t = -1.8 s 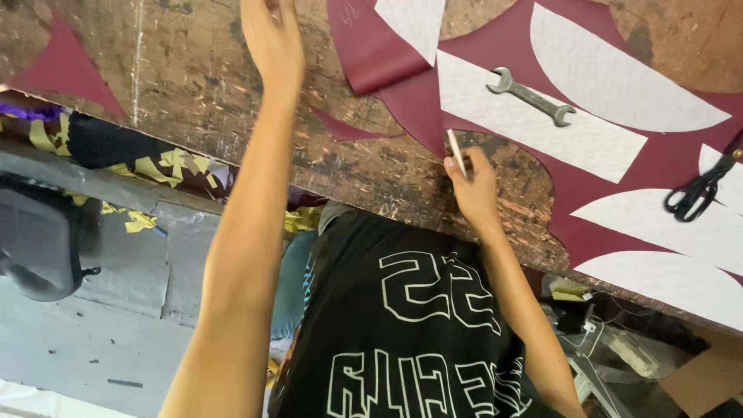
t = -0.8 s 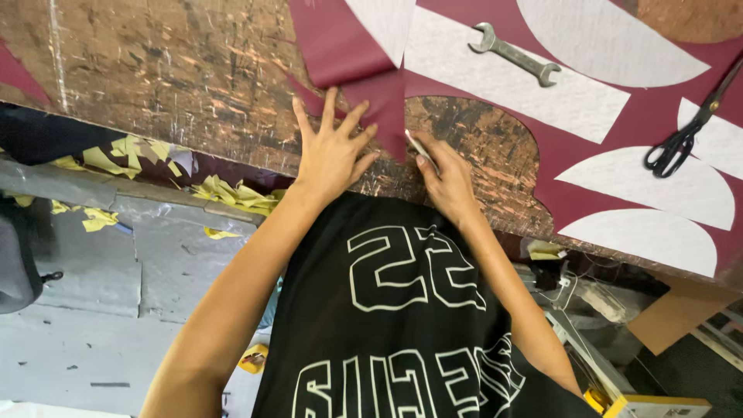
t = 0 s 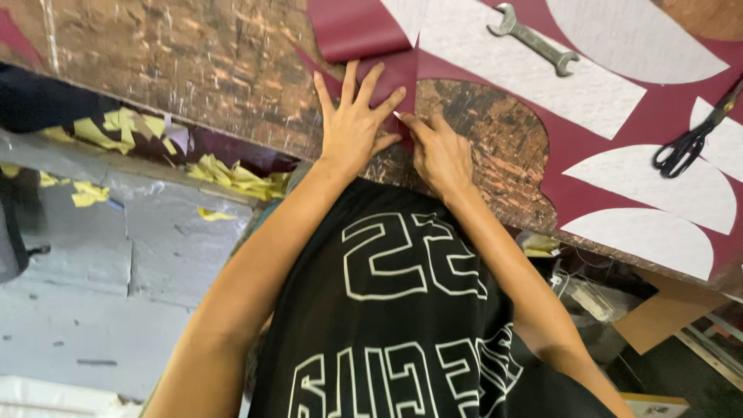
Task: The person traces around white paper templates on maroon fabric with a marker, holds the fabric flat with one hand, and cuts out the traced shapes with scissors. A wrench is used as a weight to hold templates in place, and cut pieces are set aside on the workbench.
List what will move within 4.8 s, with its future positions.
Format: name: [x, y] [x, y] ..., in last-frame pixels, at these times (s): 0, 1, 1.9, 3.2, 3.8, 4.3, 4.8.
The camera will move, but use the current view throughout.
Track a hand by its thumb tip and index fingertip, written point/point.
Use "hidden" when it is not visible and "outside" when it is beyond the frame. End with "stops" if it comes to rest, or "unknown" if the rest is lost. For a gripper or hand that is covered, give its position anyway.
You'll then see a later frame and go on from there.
white marking pencil: [403, 120] [410, 135] [466, 141] [444, 88] [450, 90] stops
curved maroon fabric piece: [363, 35] [363, 35] [369, 38] outside outside outside outside
white half-oval paper template: [405, 14] [405, 14] [405, 14] [390, 54] outside outside outside
left hand: [395, 140]/[403, 91] [395, 129]/[403, 92] [359, 81]/[363, 57] outside outside outside outside
right hand: [417, 137]/[403, 117] [424, 151]/[411, 132] [455, 141]/[463, 124] [427, 91]/[444, 68] [434, 94]/[446, 75] stops

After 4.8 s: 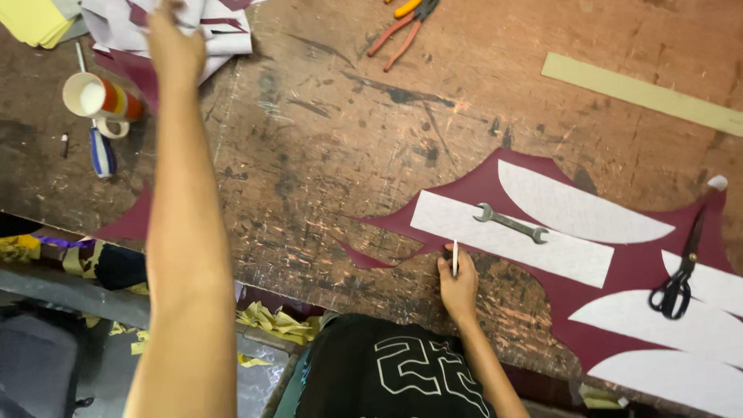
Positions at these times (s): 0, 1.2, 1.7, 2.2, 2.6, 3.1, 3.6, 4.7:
white marking pencil: [455, 259] [632, 399] outside [741, 365] [678, 284] outside outside outside
black scissors: [683, 271] [683, 271] [683, 271] [683, 271] [668, 272] [728, 306] outside outside
white half-oval paper template: [662, 323] [662, 323] [662, 323] [662, 323] [662, 323] [667, 326] [644, 316] [630, 309]
left hand: [202, 18]/outside [518, 302]/[537, 295] [623, 355]/[638, 351] [584, 284]/[589, 274] [590, 313]/[589, 304] [579, 307]/[579, 302] [554, 296]/[557, 292] [536, 303]/[534, 304]
right hand: [442, 260]/[448, 248] [628, 390]/[626, 391] [737, 414]/outside [725, 367]/[734, 362] [660, 287]/[691, 286] [731, 294]/[739, 297] outside [737, 347]/outside

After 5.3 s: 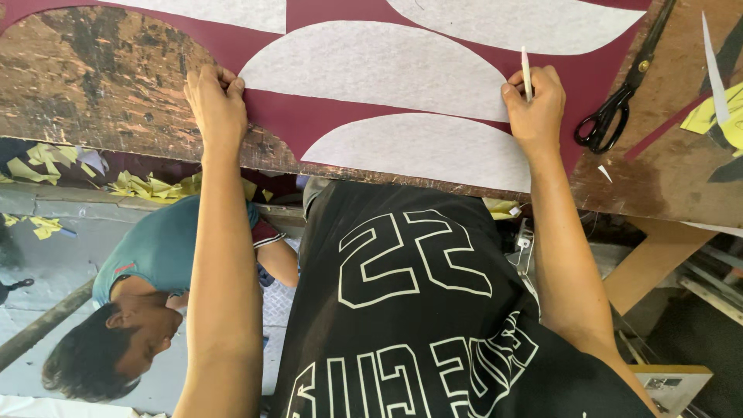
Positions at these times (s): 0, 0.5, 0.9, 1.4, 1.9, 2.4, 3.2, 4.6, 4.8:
white marking pencil: [526, 73] [525, 74] [540, 116] [531, 145] [536, 145] [576, 167] [545, 158] [537, 153] [542, 151]
white half-oval paper template: [374, 67] [372, 67] [525, 131] stops
left hand: [239, 81]/[230, 80] [240, 84]/[230, 83] [276, 110]/[270, 104] [325, 136]/[321, 130] [328, 134]/[322, 128] [393, 174]/[398, 156] [407, 168]/[386, 147] [424, 163]/[384, 140] [427, 162]/[384, 139]
right hand: [506, 87]/[514, 85] [505, 88]/[514, 86] [523, 127]/[531, 117] [514, 154]/[522, 149] [519, 155]/[527, 147] [554, 174]/[564, 165] [535, 169]/[540, 165] [533, 161]/[532, 147] [532, 164]/[540, 139]

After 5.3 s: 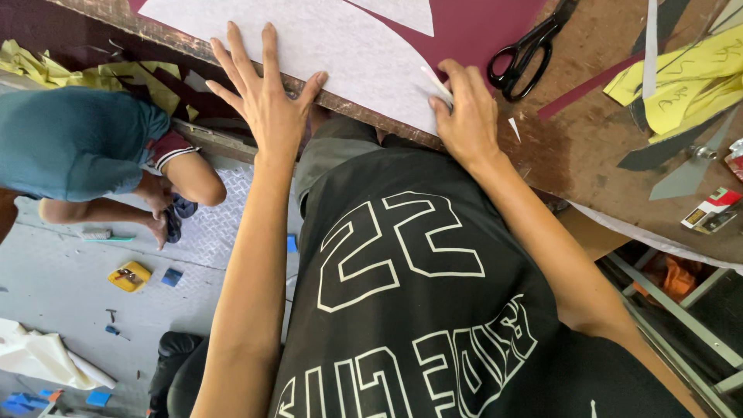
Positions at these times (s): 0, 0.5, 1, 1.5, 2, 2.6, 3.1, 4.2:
white marking pencil: [438, 85] [444, 84] [444, 83] [452, 82] [451, 81] [455, 84] [459, 109] [462, 112]
left hand: [325, 79]/[269, 27] [326, 76]/[267, 26] [204, 24]/outside unknown
right hand: [436, 100]/[446, 65] [436, 96]/[439, 66] [438, 95]/[440, 68] [443, 95]/[445, 68] [441, 92]/[442, 68] [446, 97]/[446, 67] [449, 123]/[448, 90] [452, 132]/[450, 95]

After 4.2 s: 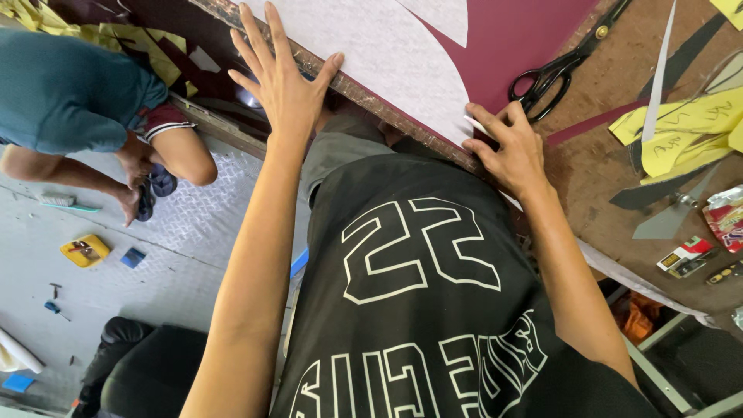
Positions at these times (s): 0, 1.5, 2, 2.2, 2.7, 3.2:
white marking pencil: [479, 127] outside outside outside outside outside
steel wrench: hidden hidden hidden hidden [333, 9] [317, 14]
left hand: [343, 59]/[265, 1] [349, 62]/outside [355, 64]/outside [357, 62]/outside [359, 66]/[306, 19] [343, 64]/[293, 20]
right hand: [466, 144]/[471, 109] outside unknown

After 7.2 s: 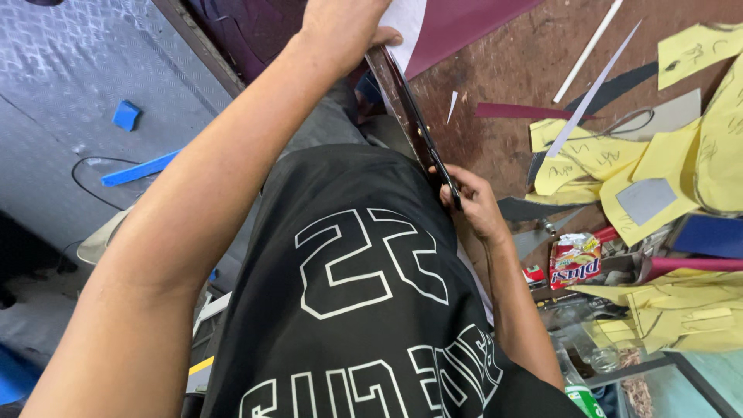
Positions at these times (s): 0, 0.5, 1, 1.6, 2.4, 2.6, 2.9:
black scissors: [425, 139] [421, 130] [417, 120] [412, 109] [404, 91] [396, 73] [394, 69]
thin maroon fabric strip: hidden hidden hidden [374, 38] [364, 35] [362, 27] [355, 25]
left hand: [401, 35]/[383, 2] [388, 12]/outside [385, 1]/outside [384, 66]/[375, 66] [373, 77]/[367, 81] [369, 81]/[363, 84] [365, 85]/[358, 87]
right hand: [441, 191]/[435, 172] [440, 182]/[431, 164] [434, 173]/[426, 155] [430, 164]/[423, 146] [421, 146]/[414, 129] [415, 130]/[406, 114] [415, 128]/[407, 112]

